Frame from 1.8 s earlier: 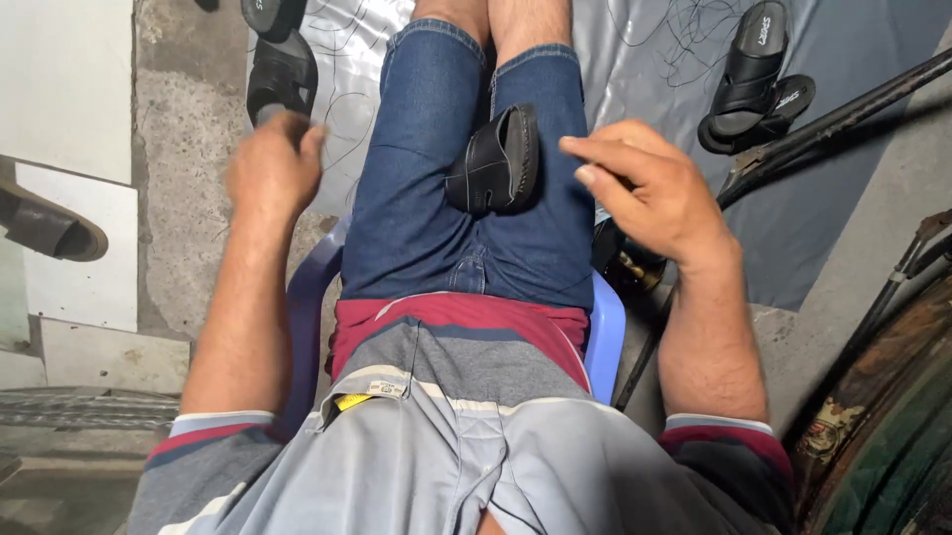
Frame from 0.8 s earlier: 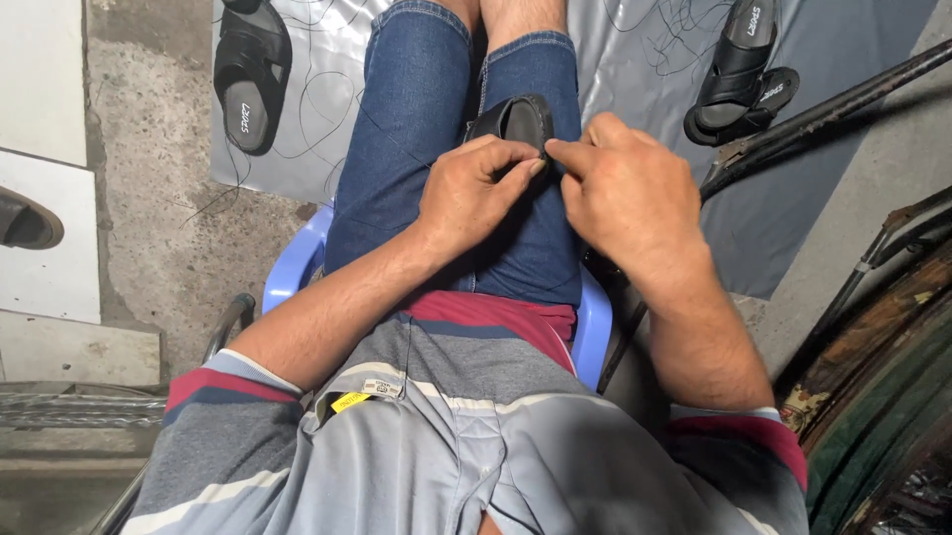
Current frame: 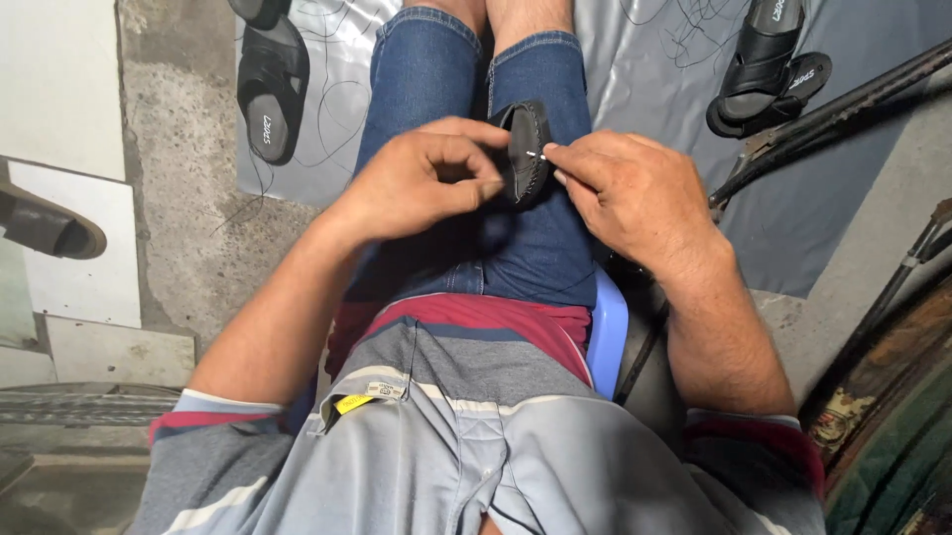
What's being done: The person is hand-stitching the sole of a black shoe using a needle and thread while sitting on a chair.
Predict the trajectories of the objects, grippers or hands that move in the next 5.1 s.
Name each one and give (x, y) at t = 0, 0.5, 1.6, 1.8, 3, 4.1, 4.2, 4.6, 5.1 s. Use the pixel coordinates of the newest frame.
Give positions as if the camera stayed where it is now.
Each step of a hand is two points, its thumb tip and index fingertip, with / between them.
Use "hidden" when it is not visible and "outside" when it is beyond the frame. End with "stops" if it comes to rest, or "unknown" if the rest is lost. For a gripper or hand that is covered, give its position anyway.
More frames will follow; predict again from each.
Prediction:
black slide sandal with stitched sole: (521, 152) (528, 148) (511, 153) (512, 153) (519, 146) (513, 131) (516, 129) (521, 126) (522, 147)
wooden-handled stitching awl: (540, 155) hidden hidden (824, 99) (591, 172) (537, 145) (544, 145) (554, 145) (541, 145)
length of black thread: hidden hidden (503, 144) (506, 166) hidden hidden hidden hidden hidden
left hand: (492, 189)/(495, 183) (526, 158)/(558, 127) (479, 142)/(498, 136) (481, 162)/(497, 162) (529, 193)/(526, 124) (526, 163)/(520, 149) (535, 162)/(530, 152) (542, 158)/(544, 151) (507, 174)/(509, 171)
right hand: (559, 165)/(547, 153) (594, 196)/(561, 151) (584, 131)/(588, 109) (895, 29)/outside (547, 170)/(561, 176) (576, 152)/(544, 145) (582, 158)/(553, 142) (586, 152)/(561, 139) (571, 156)/(551, 145)

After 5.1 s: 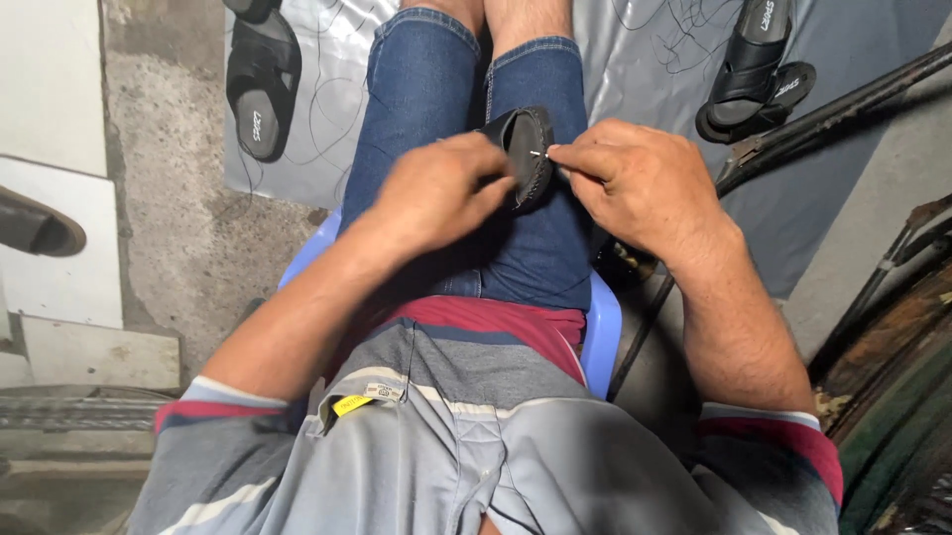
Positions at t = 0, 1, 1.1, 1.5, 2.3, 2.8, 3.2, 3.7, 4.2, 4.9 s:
black slide sandal with stitched sole: (524, 155) (526, 162) (524, 159) (518, 160) (512, 162) (521, 162) (519, 156) (516, 121) (492, 120) (492, 120)
wooden-handled stitching awl: (543, 153) (642, 163) (619, 157) (599, 169) (589, 154) (594, 169) (590, 158) (568, 202) (652, 101) hidden
length of black thread: hidden (536, 144) (594, 130) (544, 156) (497, 193) (564, 148) (553, 145) hidden hidden hidden
long strand of black thread: hidden hidden hidden hidden hidden hidden hidden hidden (752, 12) (668, 8)
left hand: (509, 181)/(510, 178) (515, 148)/(538, 132) (516, 168)/(523, 133) (504, 197)/(508, 146) (477, 194)/(474, 201) (515, 182)/(512, 138) (504, 154)/(521, 140) (531, 201)/(543, 131) (502, 169)/(486, 65) (442, 42)/outside
right hand: (572, 165)/(552, 153) (585, 178)/(594, 126) (571, 157)/(571, 139) (553, 173)/(547, 167) (561, 160)/(558, 106) (561, 167)/(561, 153) (560, 157)/(556, 145) (543, 185)/(546, 178) (636, 78)/(633, 72) (627, 35)/(632, 18)

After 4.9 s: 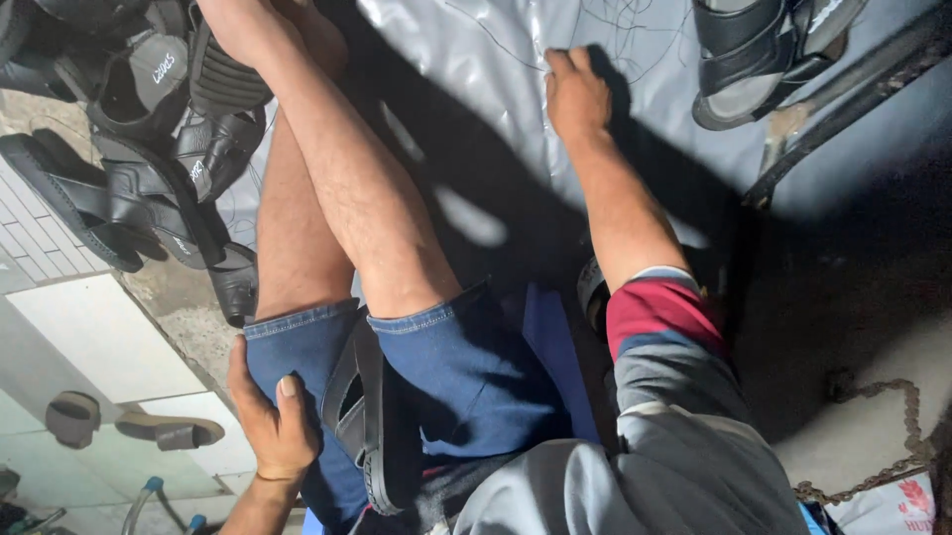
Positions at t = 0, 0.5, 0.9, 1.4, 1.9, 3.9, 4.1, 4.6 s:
wooden-handled stitching awl: hidden hidden (564, 301) outside outside outside outside (608, 504)
long strand of black thread: (573, 48) (564, 183) (557, 300) hidden hidden hidden hidden hidden
left hand: (285, 382)/(236, 343) (288, 381)/(241, 340) (296, 398)/(244, 364) outside outside (182, 519)/(166, 516) outside outside
right hand: (549, 79)/(547, 55) (541, 132)/(541, 120) (551, 299)/(550, 293) outside outside outside outside (556, 497)/(540, 490)

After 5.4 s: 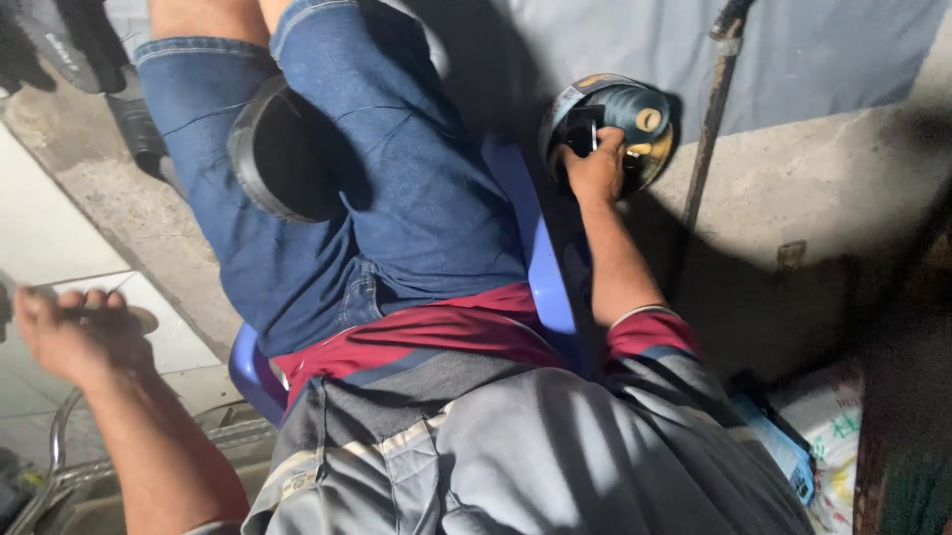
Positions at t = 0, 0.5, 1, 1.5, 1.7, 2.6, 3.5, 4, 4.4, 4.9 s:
wooden-handled stitching awl: hidden hidden hidden hidden hidden (359, 328) (461, 232) (394, 284) (505, 225) (403, 258)
long strand of black thread: hidden hidden hidden hidden hidden (304, 371) (217, 251) (304, 268) (338, 269) (337, 255)
left hand: (48, 305)/(28, 291) (80, 253)/(76, 228) (139, 238)/(144, 212) (149, 237)/(156, 214) (139, 240)/(148, 214) (265, 396)/(303, 388) (61, 280)/(62, 250) (199, 322)/(162, 265) (61, 311)/(87, 280) (207, 314)/(158, 259)
right hand: (561, 150)/(599, 138) (565, 148)/(605, 132) (562, 173)/(616, 157) (579, 175)/(607, 160) (580, 174)/(602, 161) (341, 356)/(291, 272) (425, 234)/(420, 230) (357, 297)/(364, 293) (455, 227)/(452, 217) (368, 271)/(370, 265)

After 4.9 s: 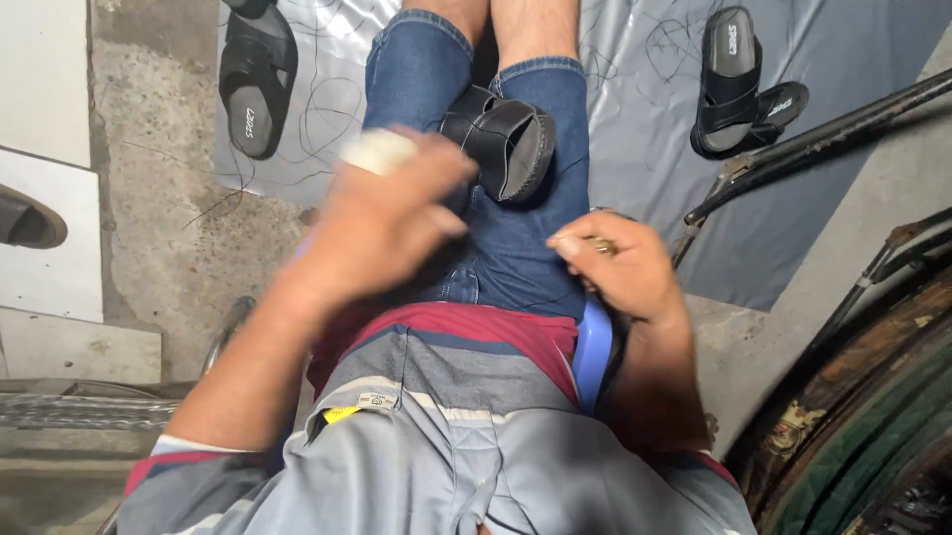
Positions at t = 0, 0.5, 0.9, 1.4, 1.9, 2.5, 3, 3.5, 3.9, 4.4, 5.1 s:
black slide sandal with stitched sole: (500, 144) (500, 144) (525, 153) (530, 152) (536, 152) (544, 146) (538, 142) (508, 149) (508, 149) (508, 149) (519, 155)
wooden-handled stitching awl: (599, 245) (649, 218) (556, 182) hidden hidden hidden hidden (601, 215) (601, 215) (601, 215) (570, 197)
long strand of black thread: (538, 226) (650, 191) hidden hidden hidden hidden hidden hidden (525, 291) (485, 232) (521, 163)
left hand: (441, 220)/(450, 160) (345, 75)/(369, 64) (534, 193)/(540, 132) (543, 181)/(554, 130) (549, 181)/(561, 131) (575, 178)/(579, 132) (571, 182)/(575, 130) (555, 313)/(506, 298) (525, 293)/(490, 287) (459, 245)/(463, 242) (510, 170)/(505, 140)
right hand: (564, 245)/(561, 243) (614, 205)/(604, 206) (591, 208)/(566, 179) (600, 192)/(568, 165) (607, 192)/(572, 166) (612, 184)/(587, 164) (590, 175)/(581, 167) (549, 257)/(523, 205) (536, 284)/(515, 215) (531, 219)/(506, 221) (558, 209)/(567, 158)

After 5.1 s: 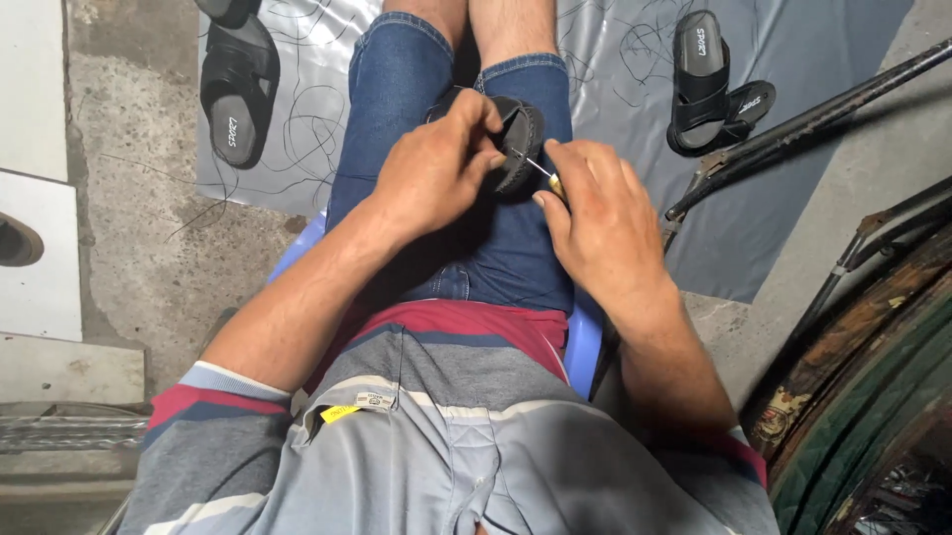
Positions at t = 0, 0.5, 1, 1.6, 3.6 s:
wooden-handled stitching awl: (555, 183) (545, 183) (575, 226) (648, 330) (786, 319)
long strand of black thread: (506, 152) (514, 174) (394, 159) (580, 304) (314, 422)
left hand: (495, 159)/(489, 129) (498, 184)/(534, 123) (288, 136)/(285, 101) (537, 366)/(569, 320) (259, 450)/(300, 409)
right hand: (544, 195)/(550, 144) (582, 225)/(563, 170) unknown

